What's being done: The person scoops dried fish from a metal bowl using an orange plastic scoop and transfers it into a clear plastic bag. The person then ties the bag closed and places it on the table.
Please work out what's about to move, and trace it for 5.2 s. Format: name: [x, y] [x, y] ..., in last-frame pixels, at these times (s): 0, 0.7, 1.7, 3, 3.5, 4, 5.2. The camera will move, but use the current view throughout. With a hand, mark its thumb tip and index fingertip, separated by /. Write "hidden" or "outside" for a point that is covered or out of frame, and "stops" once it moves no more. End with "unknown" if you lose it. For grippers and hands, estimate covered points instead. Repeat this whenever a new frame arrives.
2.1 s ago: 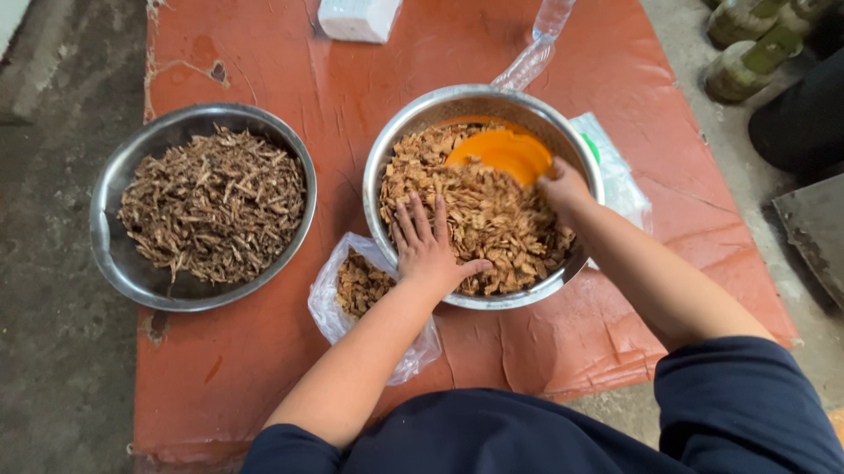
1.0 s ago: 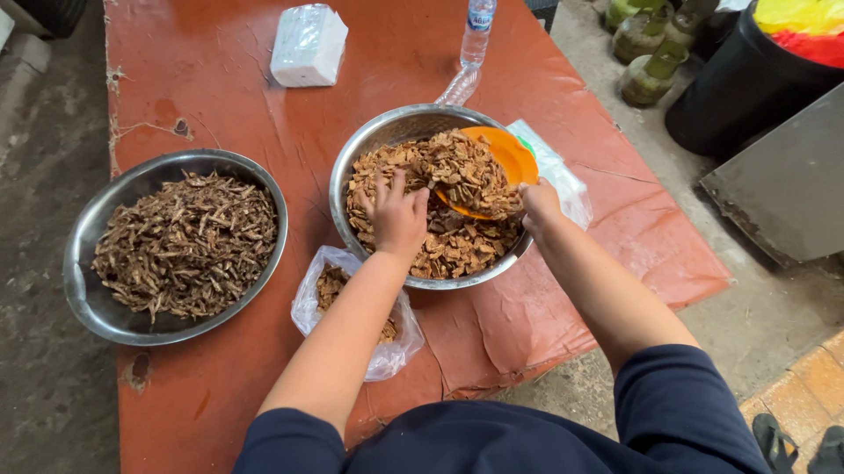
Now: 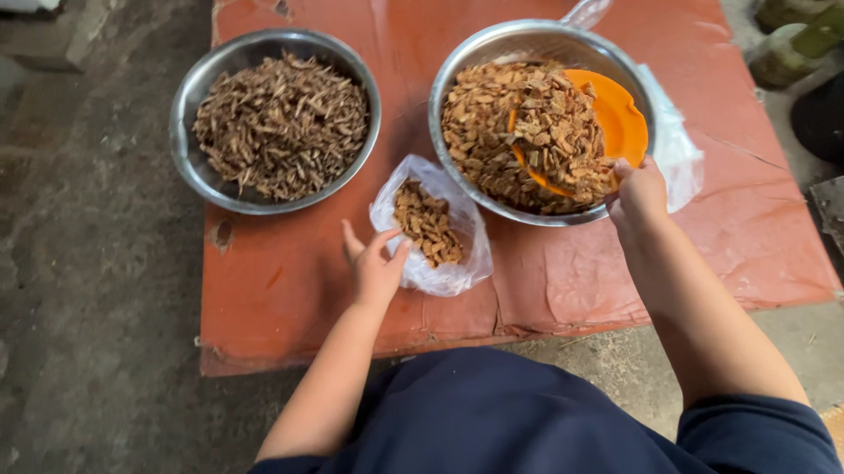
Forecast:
orange plastic scoop: [580, 134] [483, 189] [498, 150] [644, 132] [649, 135] [644, 152] [609, 128]
left hand: [408, 243]/[397, 230] [402, 249]/[368, 197] [426, 262]/[411, 254] [479, 195]/[473, 193] [471, 191]/[427, 161] stops
right hand: [618, 160]/[623, 148] [520, 195]/[519, 179] [537, 191]/[554, 138] [654, 113]/[676, 97] [681, 139]/[695, 107] [664, 154]/[680, 121] [619, 135]/[635, 118]

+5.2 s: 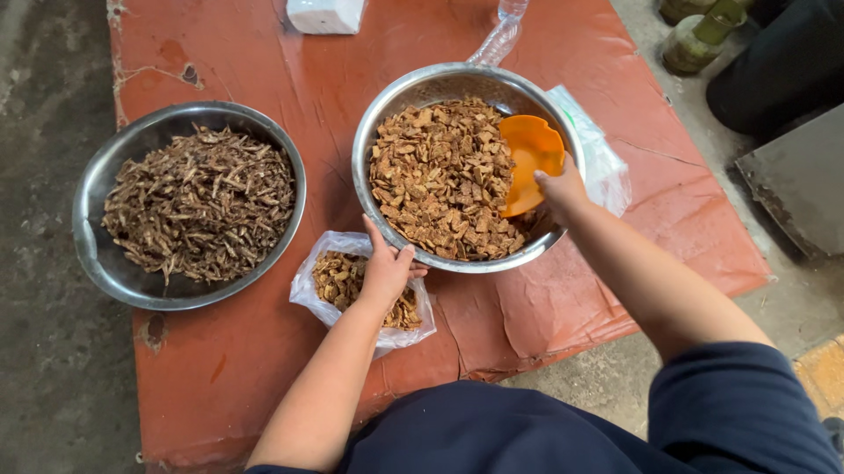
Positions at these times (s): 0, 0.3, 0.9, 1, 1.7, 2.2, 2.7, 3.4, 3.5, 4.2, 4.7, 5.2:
orange plastic scoop: [527, 163] [527, 164] [510, 166] [509, 166] [497, 158] [495, 157] [428, 229] [391, 315] [382, 306] [369, 292] [365, 288] [379, 281]
clear plastic bag of dried food: [360, 292] [360, 292] [360, 292] [360, 292] [360, 292] [356, 293] [349, 295] [323, 324] [321, 323] [316, 315] [335, 308] [342, 307]
left hand: [410, 248]/[359, 222] [409, 247]/[359, 220] [408, 250]/[358, 223] [407, 250]/[357, 221] [395, 258]/[355, 228] [338, 318]/[322, 291] [319, 346]/[296, 297] [313, 391]/[282, 341] [317, 390]/[283, 338] [306, 349]/[281, 315] [291, 311]/[304, 292] [295, 302]/[297, 281]
right hand: [538, 169]/[550, 150] [548, 164]/[557, 150] [527, 179]/[526, 169] [522, 175]/[521, 165] [537, 174]/[534, 161] [533, 174]/[527, 155] [471, 235]/[459, 214] [430, 309]/[425, 297] [419, 304]/[416, 292] [393, 300]/[392, 279] [383, 286]/[378, 259] [399, 285]/[396, 252]

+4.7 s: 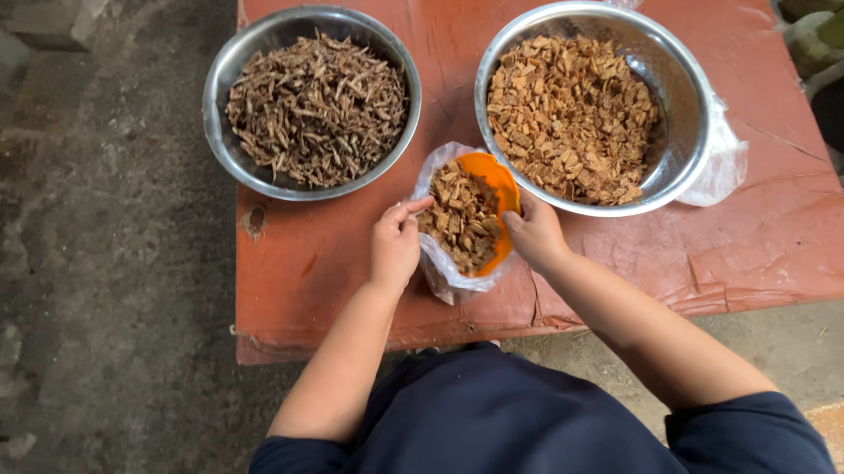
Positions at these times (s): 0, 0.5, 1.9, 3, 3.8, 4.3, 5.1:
orange plastic scoop: [480, 213] [501, 207] [520, 191] [583, 67] [610, 87] [661, 28] [673, 86]
clear plastic bag of dried food: [455, 224] [468, 221] [482, 220] [499, 207] stops
left hand: [412, 218]/[429, 202] [422, 208]/[431, 187] [454, 154]/[441, 155] [510, 152]/[509, 138] [508, 157]/[497, 157] [573, 152]/[540, 91] [565, 197]/[528, 97]
right hand: [501, 213]/[498, 187] [523, 213]/[524, 181] [553, 222]/[539, 171] [584, 98]/[542, 97] [613, 117]/[577, 101] [658, 41]/[656, 18] [729, 76]/[725, 55]

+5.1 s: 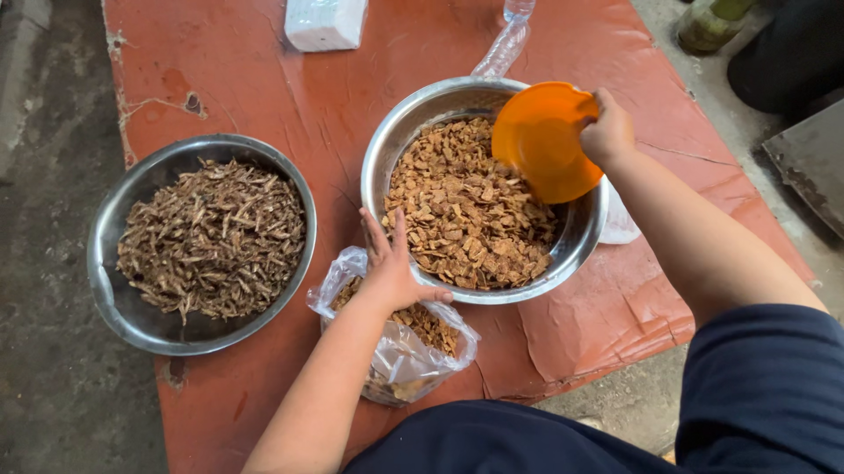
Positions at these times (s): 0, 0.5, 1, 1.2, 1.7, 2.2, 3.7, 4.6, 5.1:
orange plastic scoop: [549, 141] [531, 149] [514, 160] [506, 165] [496, 148] [496, 165] [439, 306] [390, 303] [391, 315]
clear plastic bag of dried food: [393, 329] [393, 329] [393, 329] [393, 329] [393, 329] [393, 329] [351, 348] [366, 339] [362, 341]
left hand: [451, 301]/[392, 205] [461, 288]/[392, 205] [459, 284]/[388, 205] [459, 284]/[388, 204] [457, 286]/[387, 204] [453, 281]/[400, 202] [331, 397]/[291, 319] [363, 364]/[301, 290] [340, 341]/[291, 276]
right hand: [595, 125]/[586, 105] [570, 139]/[557, 120] [535, 158]/[538, 138] [524, 170]/[522, 156] [516, 163]/[514, 158] [536, 161]/[532, 156] [475, 286]/[467, 260] [414, 314]/[414, 278] [419, 341]/[401, 295]

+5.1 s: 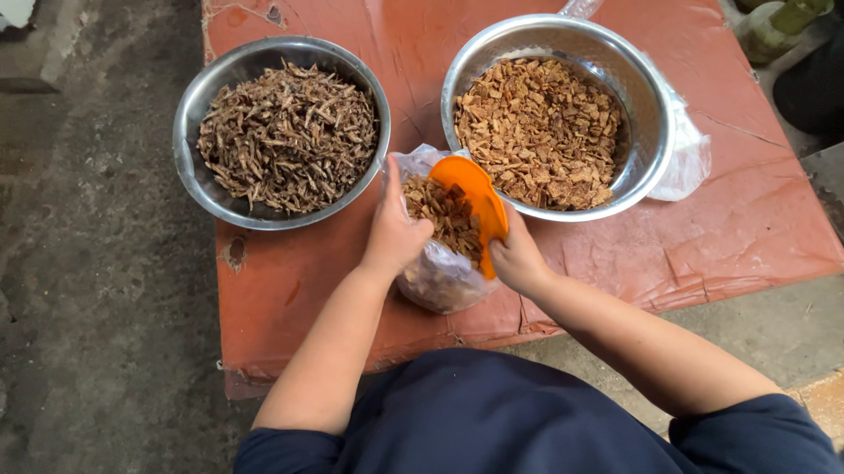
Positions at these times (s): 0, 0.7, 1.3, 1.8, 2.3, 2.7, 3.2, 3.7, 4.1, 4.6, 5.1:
orange plastic scoop: [472, 211] [498, 195] [590, 36] [517, 111] [591, 108] [549, 66] [622, 114] [562, 176] [611, 112] [625, 82] [646, 113]
clear plastic bag of dried food: [440, 232] [454, 226] [457, 215] stops
left hand: [426, 222]/[389, 155] [422, 229]/[399, 154] [475, 194]/[494, 141] [466, 191]/[476, 179] [490, 180]/[481, 183] [510, 207]/[500, 178] [508, 205]/[498, 177] [509, 206]/[490, 152] [515, 206]/[490, 157] [536, 185]/[497, 110] [547, 193]/[500, 116]
right hand: [495, 238]/[485, 192] [532, 217]/[530, 175] [615, 63]/[610, 13] [531, 136]/[491, 140] [622, 106]/[594, 89] [567, 79]/[538, 61] [669, 118]/[644, 92] [615, 164]/[577, 148] [654, 94]/[639, 74] [655, 80]/[651, 47] [678, 107]/[672, 83]

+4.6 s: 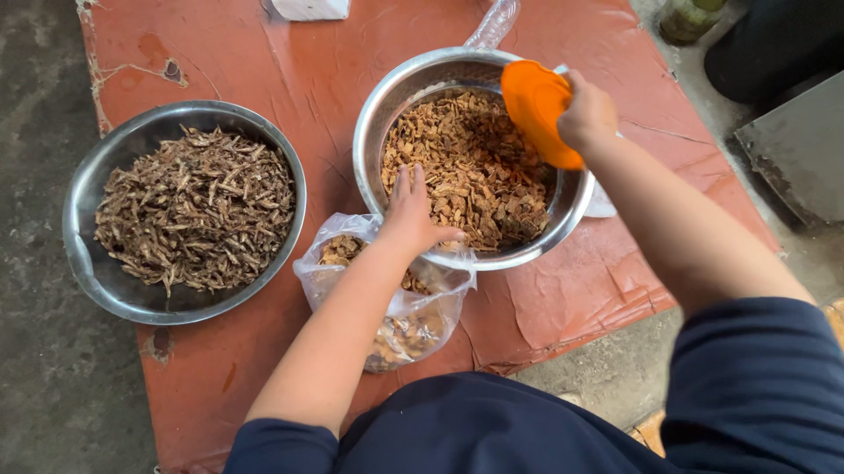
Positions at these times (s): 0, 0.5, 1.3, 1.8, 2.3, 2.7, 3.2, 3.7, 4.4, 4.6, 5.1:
orange plastic scoop: [542, 113] [568, 141] [542, 151] [516, 149] [498, 152] [490, 154] [472, 140] [484, 153] [496, 151] stops
left hand: [462, 238]/[413, 161] [476, 244]/[417, 168] [463, 244]/[394, 168] [466, 242]/[395, 169] [466, 243]/[393, 167] [464, 241]/[392, 167] [466, 240]/[391, 165] [446, 210]/[391, 164] [443, 350]/[459, 323] [467, 402]/[463, 357] [333, 280]/[341, 263]
right hand: [570, 110]/[563, 76] [597, 134]/[589, 109] [571, 136]/[569, 117] [531, 141]/[537, 125] [514, 128]/[509, 134] [505, 130]/[500, 133] [487, 143]/[487, 144] [521, 135]/[516, 140] [544, 140]/[537, 151] [543, 142]/[540, 151] [541, 150]/[535, 155]

